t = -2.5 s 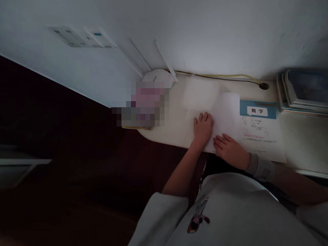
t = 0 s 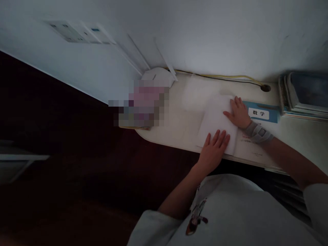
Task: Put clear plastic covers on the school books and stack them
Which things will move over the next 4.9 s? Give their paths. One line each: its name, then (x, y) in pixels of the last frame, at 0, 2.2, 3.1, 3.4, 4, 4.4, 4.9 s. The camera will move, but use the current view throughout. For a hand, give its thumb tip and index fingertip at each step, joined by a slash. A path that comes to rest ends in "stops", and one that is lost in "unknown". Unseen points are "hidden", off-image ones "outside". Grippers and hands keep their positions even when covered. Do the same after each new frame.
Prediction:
blue math textbook: (238, 128) (245, 129) (250, 133) (264, 134) (260, 133) (255, 131) (250, 133)
clear plastic book cover: (216, 121) (221, 111) (220, 121) (250, 112) (259, 130) (255, 131) (250, 132)
right hand: (225, 111)/(231, 99) (247, 108)/(247, 100) (239, 125)/(239, 114) (239, 129)/(244, 116) (301, 130)/(303, 110) (249, 158)/(248, 149) (281, 143)/(271, 135)

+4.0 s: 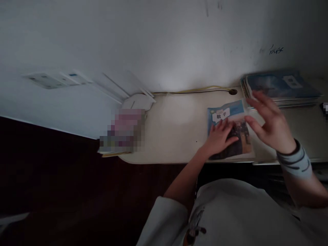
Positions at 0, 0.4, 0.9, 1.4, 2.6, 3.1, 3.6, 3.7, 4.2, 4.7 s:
blue math textbook: (230, 131) (228, 130) (225, 133) (226, 133) (225, 133) (225, 131) (226, 132) (225, 134) (224, 140) (222, 141)
clear plastic book cover: (229, 128) (228, 130) (225, 132) (226, 131) (225, 130) (225, 128) (226, 130) (225, 131) (224, 137) (222, 138)
left hand: (237, 134)/(233, 120) (225, 111)/(222, 104) (203, 130)/(196, 130) (202, 118)/(199, 109) (247, 138)/(242, 116) (248, 139)/(244, 120) (208, 128)/(202, 118) (196, 122)/(192, 116) (196, 121)/(197, 121) (192, 121)/(193, 123)
right hand: (243, 121)/(242, 104) (223, 156)/(222, 148) (251, 135)/(242, 130) (243, 119)/(247, 116) (254, 132)/(250, 135) (254, 125)/(251, 126) (243, 126)/(244, 115) (248, 117)/(250, 110) (245, 114)/(245, 115) (243, 113)/(243, 117)

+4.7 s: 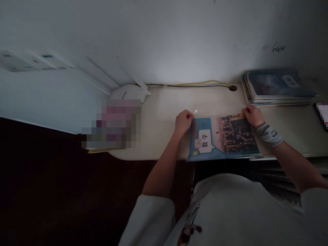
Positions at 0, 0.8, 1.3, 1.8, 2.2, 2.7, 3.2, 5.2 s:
blue math textbook: (222, 137) (222, 138) (223, 137) (224, 138) (224, 138) (222, 138) (223, 138) (230, 109)
clear plastic book cover: (222, 134) (222, 137) (223, 136) (224, 136) (224, 136) (222, 136) (223, 136) (230, 109)
left hand: (191, 116)/(192, 118) (221, 153)/(218, 135) (191, 128)/(192, 125) (194, 130)/(194, 127) (195, 134)/(195, 128) (228, 143)/(222, 127) (189, 124)/(188, 120) (198, 119)/(200, 121)
right hand: (243, 110)/(243, 114) (227, 150)/(224, 131) (246, 119)/(248, 121) (249, 119)/(251, 123) (251, 121)/(249, 115) (226, 145)/(227, 126) (247, 125)/(251, 113) (272, 92)/(258, 100)

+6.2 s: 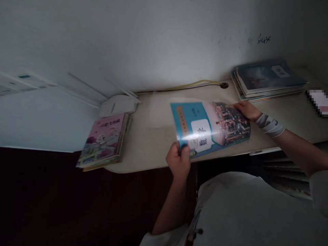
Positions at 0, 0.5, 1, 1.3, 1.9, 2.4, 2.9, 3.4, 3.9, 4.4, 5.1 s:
blue math textbook: (212, 127) (221, 130) (220, 127) (219, 135) (219, 135) (218, 134) (217, 132) (218, 132) (218, 134) stops
clear plastic book cover: (212, 127) (220, 128) (220, 126) (219, 134) (218, 134) (218, 133) (217, 131) (218, 131) (218, 134) stops
left hand: (187, 142)/(187, 143) (212, 137)/(204, 123) (215, 132)/(206, 118) (209, 136)/(199, 122) (196, 126)/(190, 119) (187, 121)/(186, 119) (183, 117)/(182, 112) (184, 120)/(184, 119) (191, 118)/(189, 122) (192, 118)/(190, 122) (211, 164)/(215, 165)
right hand: (232, 106)/(234, 113) (236, 107)/(237, 104) (229, 123)/(225, 110) (228, 129)/(226, 114) (232, 119)/(231, 110) (236, 112)/(235, 103) (239, 103)/(239, 96) (242, 108)/(242, 107) (232, 106)/(239, 111) (213, 116)/(215, 117) (210, 114)/(213, 115)

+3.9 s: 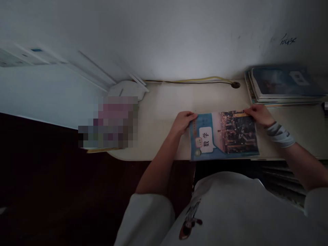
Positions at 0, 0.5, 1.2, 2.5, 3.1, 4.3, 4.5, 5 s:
blue math textbook: (223, 135) (224, 136) (224, 137) (234, 122) (281, 94) (292, 81) (293, 80) (282, 82)
clear plastic book cover: (223, 135) (224, 136) (224, 137) (234, 122) (281, 94) (292, 81) (293, 80) (282, 82)
left hand: (198, 115)/(196, 119) (199, 115)/(196, 118) (214, 166)/(217, 167) (204, 123)/(213, 125) unknown
right hand: (242, 109)/(248, 115) (221, 117)/(222, 117) (218, 114)/(220, 115) (261, 117)/(248, 126) (299, 100)/(290, 96) (290, 91)/(286, 102) (292, 92)/(290, 95) (297, 98)/(298, 89)

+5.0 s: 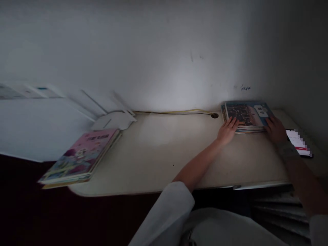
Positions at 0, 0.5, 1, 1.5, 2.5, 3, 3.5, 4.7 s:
clear plastic book cover: (156, 130) (156, 130) (155, 133) (200, 159) (184, 166) stops
pink picture book: (81, 155) (81, 155) (81, 155) (81, 155) (81, 159) (83, 160) (158, 142) (187, 157)
left hand: (234, 128)/(238, 121) (229, 131)/(230, 122) (166, 148)/(161, 141) (184, 164)/(187, 169) (117, 164)/(106, 157) (88, 166)/(86, 171) (134, 148)/(133, 156) (162, 161)/(163, 165)

